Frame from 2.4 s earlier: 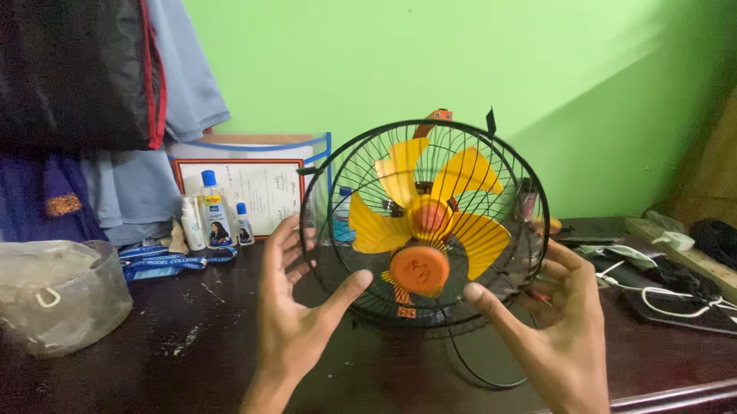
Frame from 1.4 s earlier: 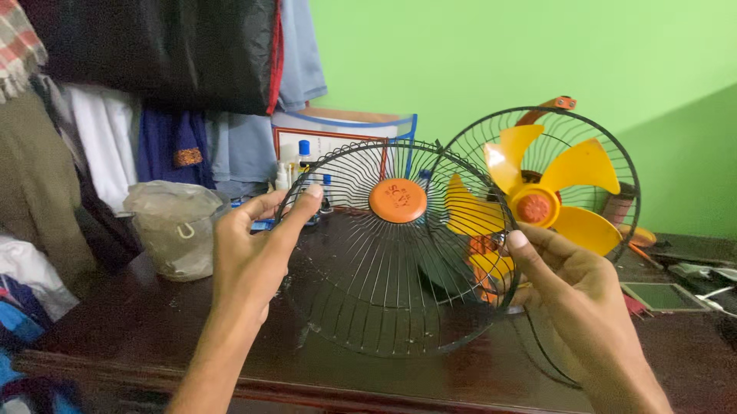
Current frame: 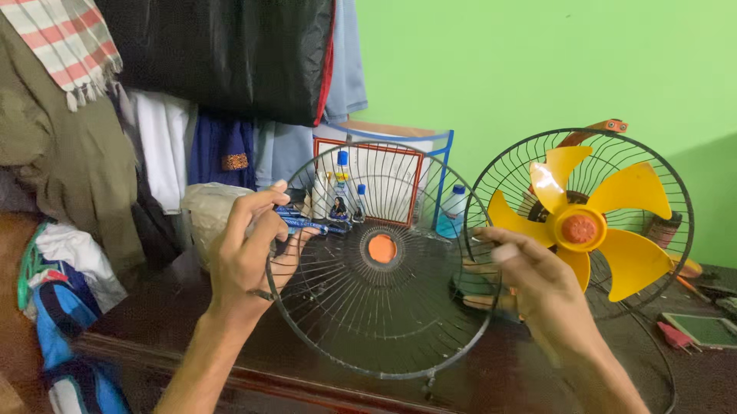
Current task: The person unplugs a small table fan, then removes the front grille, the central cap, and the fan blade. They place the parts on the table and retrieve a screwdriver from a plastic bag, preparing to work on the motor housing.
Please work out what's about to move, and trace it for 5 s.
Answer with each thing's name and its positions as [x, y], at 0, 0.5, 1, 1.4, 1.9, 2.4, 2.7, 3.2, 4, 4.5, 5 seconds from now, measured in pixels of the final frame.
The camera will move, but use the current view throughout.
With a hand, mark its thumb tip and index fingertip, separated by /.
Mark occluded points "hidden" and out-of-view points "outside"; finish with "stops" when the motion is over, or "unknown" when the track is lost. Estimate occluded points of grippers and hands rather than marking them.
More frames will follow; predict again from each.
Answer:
black wire front grille with orange badge: [382, 253] [387, 227] [350, 278] [353, 284] [379, 231] [412, 235] [375, 250] [356, 270] [349, 278] [353, 278] [367, 278]
left hand: [309, 227]/[284, 234] [293, 229]/[290, 220] [288, 273]/[278, 260] [287, 285]/[284, 264] [289, 185]/[302, 158] [327, 192]/[324, 178] [334, 241]/[347, 228] [329, 270]/[348, 260] [327, 276]/[344, 269] [330, 275]/[346, 268] [343, 285]/[352, 274]
right hand: [507, 257]/[484, 239] [493, 242]/[500, 210] [432, 276]/[431, 247] [417, 280]/[420, 259] [445, 325]/[428, 271] [460, 252]/[467, 268] [391, 303]/[398, 301] [353, 307]/[360, 263] [347, 315]/[346, 277] [352, 317]/[349, 282] [356, 316]/[364, 282]

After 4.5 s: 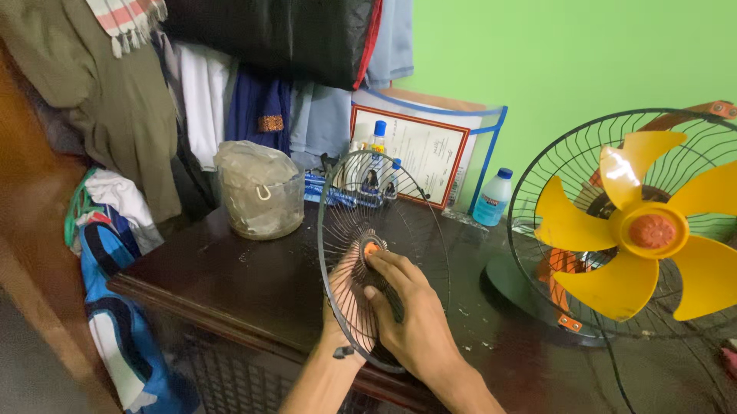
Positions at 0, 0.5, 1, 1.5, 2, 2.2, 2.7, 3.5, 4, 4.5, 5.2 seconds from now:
black wire front grille with orange badge: [377, 254] [392, 256] [386, 257] [387, 257] [385, 256] [389, 256] [388, 256] [385, 259] [388, 254] [419, 232] [428, 247]
left hand: [353, 248]/[371, 243] [366, 259]/[376, 250] [300, 257]/[370, 241] [306, 251]/[374, 236] [291, 254]/[376, 248] [294, 259]/[366, 249] [302, 260]/[373, 247] [299, 261]/[375, 247] [303, 260]/[376, 246] [384, 247]/[391, 219] [402, 240]/[396, 215]
right hand: [371, 293]/[372, 257] [376, 292]/[387, 259] [371, 287]/[380, 259] [371, 286]/[376, 265] [370, 285]/[408, 245] [369, 286]/[405, 245] [368, 286]/[399, 247] [366, 288]/[392, 248] [369, 287]/[388, 251] [419, 251]/[404, 225] [479, 228]/[406, 212]

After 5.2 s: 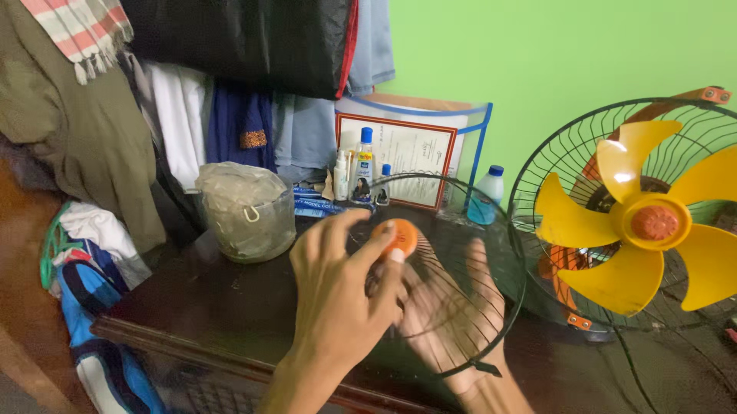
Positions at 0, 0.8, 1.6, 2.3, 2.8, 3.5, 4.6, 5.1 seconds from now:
black wire front grille with orange badge: [424, 259] [378, 271] [374, 263] [375, 275] stops
yellow five-blade fan propeller: [653, 221] [653, 221] [653, 221] [654, 219] [654, 219] [643, 221] [653, 222] [672, 222]
left hand: [396, 258]/[387, 230] [313, 268]/[356, 257] [316, 285]/[290, 277] [568, 265]/[513, 234] [520, 260]/[512, 245] [524, 272]/[515, 260] [540, 284]/[519, 257] [635, 298]/[619, 246]
right hand: [475, 236]/[396, 226] [331, 275]/[365, 249] [327, 295]/[358, 264] [731, 267]/outside [661, 335]/[676, 331] [699, 275]/[715, 251] [679, 275]/[696, 246] [667, 242]/[690, 227]

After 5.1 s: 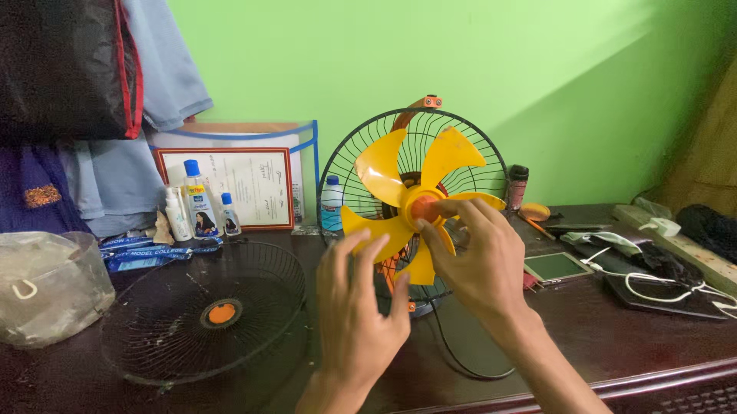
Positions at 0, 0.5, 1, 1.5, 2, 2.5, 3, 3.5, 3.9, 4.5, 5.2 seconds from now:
left hand: [405, 278]/[379, 238] [420, 245]/[391, 214] [423, 247]/[393, 217] [423, 242]/[389, 214] [423, 243]/[394, 213] [421, 241]/[396, 205] [422, 243]/[391, 217] [420, 242]/[391, 221] [417, 241]/[387, 217] [418, 247]/[390, 219] [420, 249]/[391, 223]
right hand: [422, 225]/[437, 209] [413, 216]/[430, 195] [418, 223]/[427, 197] [411, 221]/[433, 198] [419, 227]/[430, 205] [437, 230]/[425, 207] [410, 211]/[442, 220] [418, 225]/[450, 209] [417, 223]/[428, 184] [421, 234]/[442, 208] [419, 220]/[424, 202]

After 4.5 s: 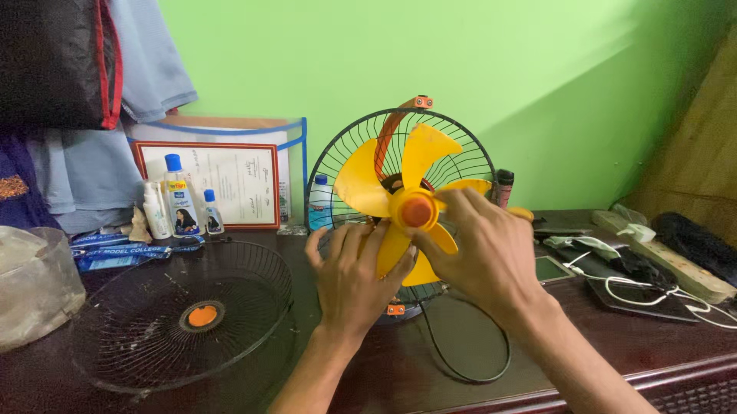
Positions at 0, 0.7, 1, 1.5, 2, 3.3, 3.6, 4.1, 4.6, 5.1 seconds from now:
right hand: [415, 238]/[438, 212] [414, 223]/[419, 205] [416, 230]/[433, 201] [418, 233]/[427, 191] [421, 240]/[422, 205] [415, 224]/[438, 199] [425, 234]/[418, 205] [433, 231]/[427, 194] [426, 239]/[414, 199] [421, 237]/[417, 191]

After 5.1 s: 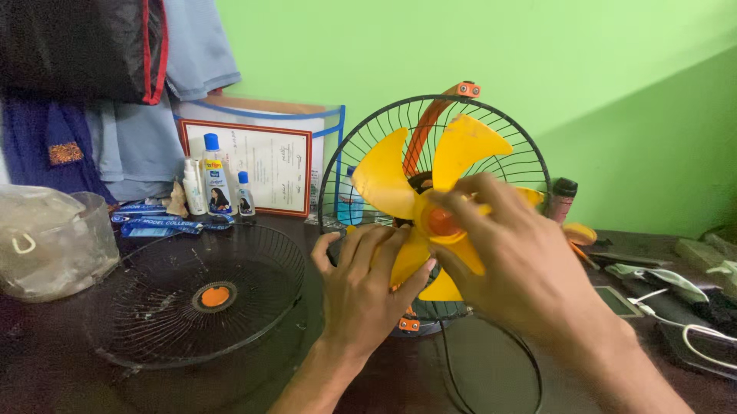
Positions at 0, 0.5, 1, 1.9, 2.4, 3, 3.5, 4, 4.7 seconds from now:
orange blade cap nut: [443, 220] [445, 222] [466, 221] [430, 323] [345, 351] [200, 285] [221, 291] [218, 293] [213, 295]
left hand: [429, 265]/[401, 232] [430, 267]/[402, 235] [431, 269]/[399, 236] [400, 331]/[406, 293] [337, 383]/[341, 323] [208, 304]/[200, 285] [216, 302]/[220, 277] [253, 281]/[226, 228] [408, 294]/[340, 226]
right hand: [433, 252]/[434, 196] [439, 250]/[447, 188] [453, 230]/[468, 211] [430, 328]/[408, 290] [353, 353]/[349, 319] [287, 401]/[292, 386] [296, 395]/[300, 385] [329, 365]/[327, 355] [442, 259]/[452, 186]

